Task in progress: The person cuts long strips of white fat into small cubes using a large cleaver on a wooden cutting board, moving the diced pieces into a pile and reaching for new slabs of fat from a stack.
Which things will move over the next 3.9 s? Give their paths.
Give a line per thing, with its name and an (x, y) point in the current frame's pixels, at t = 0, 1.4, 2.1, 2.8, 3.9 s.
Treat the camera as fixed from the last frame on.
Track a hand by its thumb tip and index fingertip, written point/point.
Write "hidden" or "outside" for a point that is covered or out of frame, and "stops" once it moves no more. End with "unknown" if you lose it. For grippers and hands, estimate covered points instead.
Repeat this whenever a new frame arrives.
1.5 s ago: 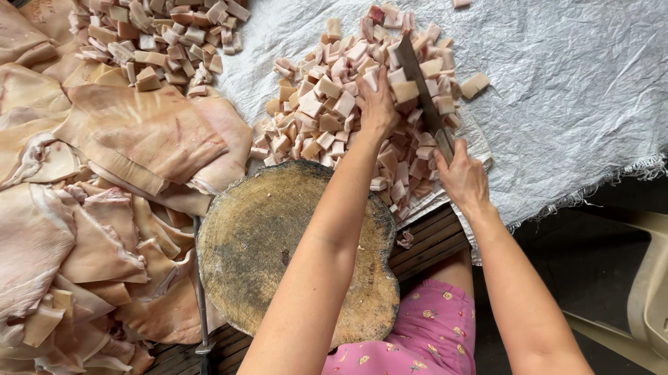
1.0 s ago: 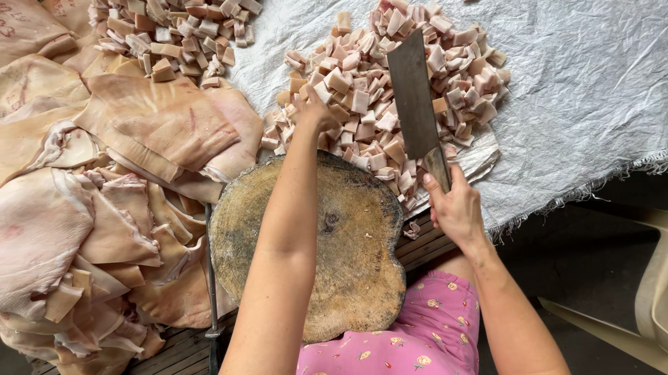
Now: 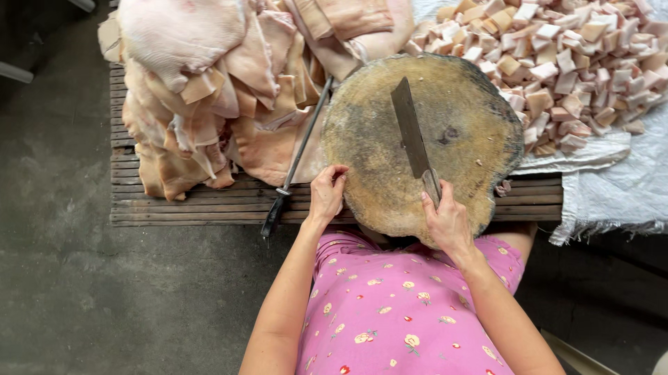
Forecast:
large metal cleaver: (414, 138) (415, 135) (421, 138) (484, 153) (438, 119)
slab of white pork fat: (266, 144) (222, 148) (204, 144) (393, 161) (397, 162)
left hand: (342, 174)/(342, 167) (216, 130)/(209, 133) (203, 69)/(190, 66) (330, 177)/(318, 162) (391, 133)/(384, 107)
right hand: (425, 192)/(439, 180) (420, 193)/(436, 183) (431, 196)/(441, 184) (470, 217)/(486, 211) (446, 182)/(463, 175)

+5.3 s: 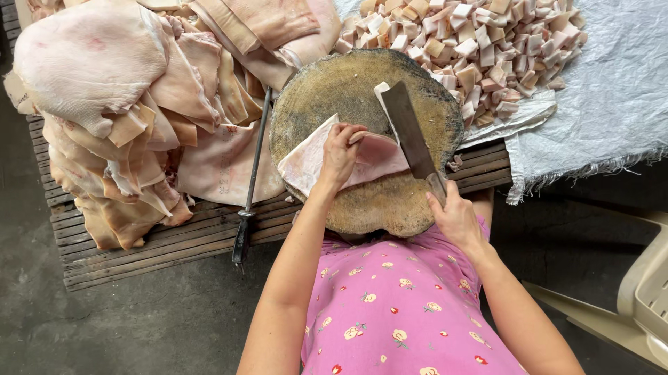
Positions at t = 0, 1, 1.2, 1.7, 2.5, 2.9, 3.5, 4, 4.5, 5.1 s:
large metal cleaver: (411, 138) (412, 135) (422, 112) (377, 133) (432, 91) (398, 133) (368, 103) (354, 73) (412, 106) (372, 121)
slab of white pork fat: (350, 159) (353, 156) (351, 148) (351, 160) (344, 161) (343, 156) (341, 166) (345, 174) (345, 170) (339, 176)
left hand: (361, 141)/(366, 131) (357, 131)/(362, 118) (355, 117)/(346, 80) (353, 118)/(343, 94) (342, 152)/(351, 137) (349, 134)/(347, 122) (332, 135)/(320, 115) (348, 167)/(356, 152) (343, 162)/(345, 149) (337, 163)/(337, 151)
right hand: (428, 195)/(440, 186) (433, 191)/(445, 181) (437, 178)/(448, 167) (395, 173)/(409, 164) (428, 186)/(443, 175) (418, 192)/(430, 186) (382, 173)/(398, 160) (371, 130)/(387, 119) (406, 199)/(421, 184) (396, 173)/(408, 163)

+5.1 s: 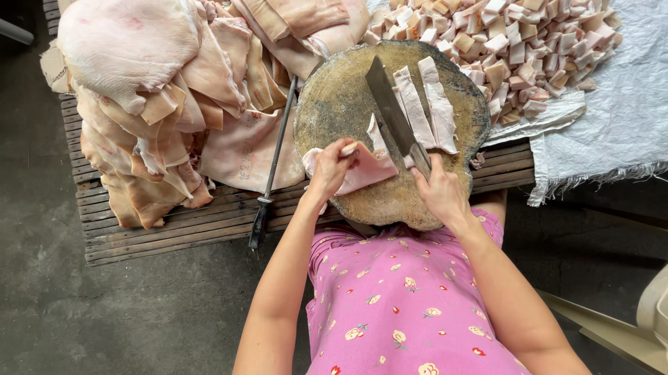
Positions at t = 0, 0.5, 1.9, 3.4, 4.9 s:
large metal cleaver: (394, 115) (409, 125) (423, 118) (476, 139) (402, 137)
slab of white pork fat: (355, 169) (353, 175) (334, 163) (334, 163) (362, 158)
bunch of pork fat strips: (426, 106) (426, 106) (465, 90) (447, 91) (445, 101)
left hand: (355, 155)/(356, 143) (353, 169)/(359, 158) (382, 137)/(378, 105) (414, 120)/(412, 108) (363, 149)/(342, 130)
right hand: (415, 169)/(427, 160) (429, 191)/(440, 179) (439, 179)/(452, 172) (463, 201)/(472, 206) (421, 193)/(435, 183)

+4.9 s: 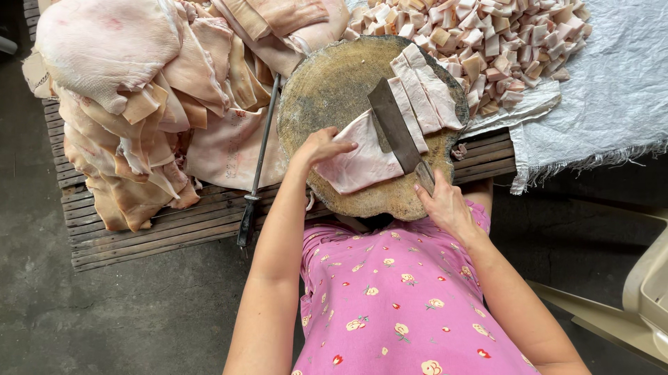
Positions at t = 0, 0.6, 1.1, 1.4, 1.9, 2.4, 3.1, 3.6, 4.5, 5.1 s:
large metal cleaver: (397, 131) (427, 87) (400, 145) (426, 117) (425, 139) (393, 148) (454, 124) (458, 144) (406, 109) (381, 114)
slab of white pork fat: (358, 154) (362, 157) (341, 143) (333, 140) (333, 140) (333, 140) (333, 140) (333, 140) (368, 142) (371, 152)
small tan piece of pork fat: hidden hidden hidden (396, 143) (399, 157) (398, 163) (402, 156) hidden hidden hidden
left hand: (359, 145)/(337, 127) (340, 150)/(339, 141) (322, 139)/(322, 126) (361, 140)/(374, 121) (396, 167)/(388, 149) (381, 172)/(374, 147) (401, 162)/(395, 151) (425, 71)/(421, 27) (346, 137)/(335, 141) (360, 140)/(363, 128)
right hand: (417, 186)/(431, 176) (430, 183)/(445, 174) (419, 200)/(427, 202) (436, 191)/(444, 186) (434, 200)/(444, 194) (412, 200)/(427, 191) (448, 193)/(458, 192) (450, 200)/(459, 202) (425, 176)/(436, 166) (401, 167)/(415, 160)

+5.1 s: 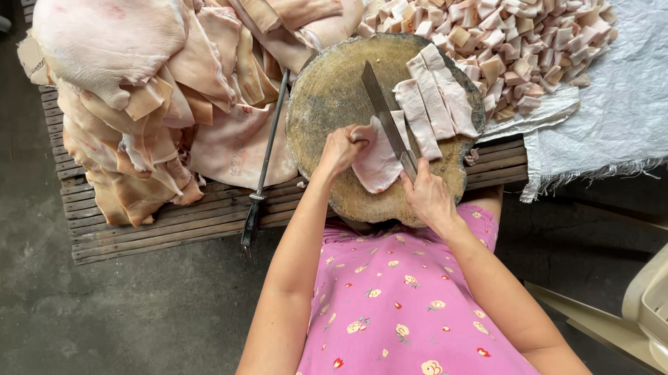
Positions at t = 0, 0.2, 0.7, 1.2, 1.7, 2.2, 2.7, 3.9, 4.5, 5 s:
large metal cleaver: (386, 117) (401, 101) (392, 117) (400, 114) (370, 125) (384, 97) (376, 138) (352, 96) (364, 149) (378, 156)
slab of white pork fat: (376, 156) (372, 162) (369, 158) (370, 146) (363, 148) (363, 154) (358, 157) (362, 155) (346, 164) (341, 155)
left hand: (365, 142)/(367, 129) (355, 156)/(359, 144) (351, 152)/(357, 140) (357, 136)/(352, 123) (348, 130)/(332, 118) (348, 147)/(346, 135) (343, 146)/(343, 133) (348, 142)/(346, 126) (335, 152)/(335, 142) (334, 141)/(338, 137)
right hand: (405, 172)/(420, 164) (414, 155)/(419, 150) (410, 185)/(423, 175) (419, 182)/(432, 172) (394, 180)/(410, 173) (406, 160)/(417, 154) (400, 195)/(415, 188) (378, 150)/(390, 151) (390, 203)/(406, 192) (406, 212)/(416, 206)

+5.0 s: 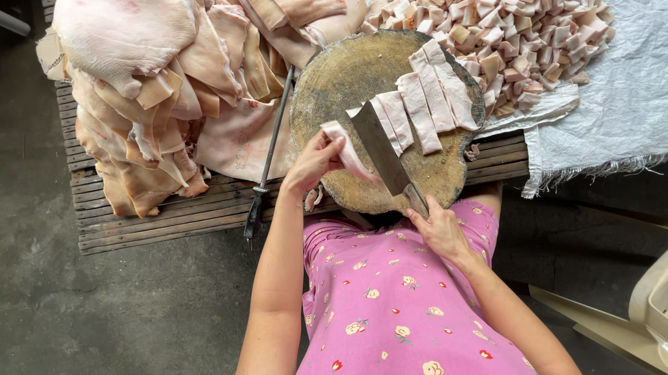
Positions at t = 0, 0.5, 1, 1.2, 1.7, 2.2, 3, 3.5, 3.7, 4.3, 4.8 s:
large metal cleaver: (383, 154) (477, 85) (381, 139) (416, 126) (465, 129) (464, 82) (440, 103) (427, 108) (442, 78) (435, 95) (443, 139)
slab of white pork fat: (347, 152) (360, 147) hidden hidden hidden hidden hidden hidden hidden hidden hidden
bunch of pork fat strips: (423, 102) (423, 102) (353, 147) (354, 147) (370, 119) stops
long strip of pork fat: hidden hidden hidden hidden (416, 109) (422, 112) (415, 111) (412, 120) (409, 121) (412, 118) (437, 87)
left hand: (340, 139)/(344, 135) (356, 136)/(339, 122) (318, 147)/(308, 136) (323, 134)/(309, 117) (397, 108)/(394, 102) (386, 126)/(381, 116) (392, 121)/(386, 116) (401, 126)/(394, 122) (397, 128)/(394, 122) (379, 117)/(377, 111) (354, 136)/(340, 126)
right hand: (410, 211)/(420, 205) (483, 147)/(501, 144) (404, 196)/(415, 186) (435, 191)/(447, 182) (463, 192)/(473, 186) (464, 164)/(481, 156) (450, 167)/(464, 160) (439, 168)/(453, 162) (454, 166)/(469, 157) (448, 171)/(460, 162) (467, 196)/(479, 192)

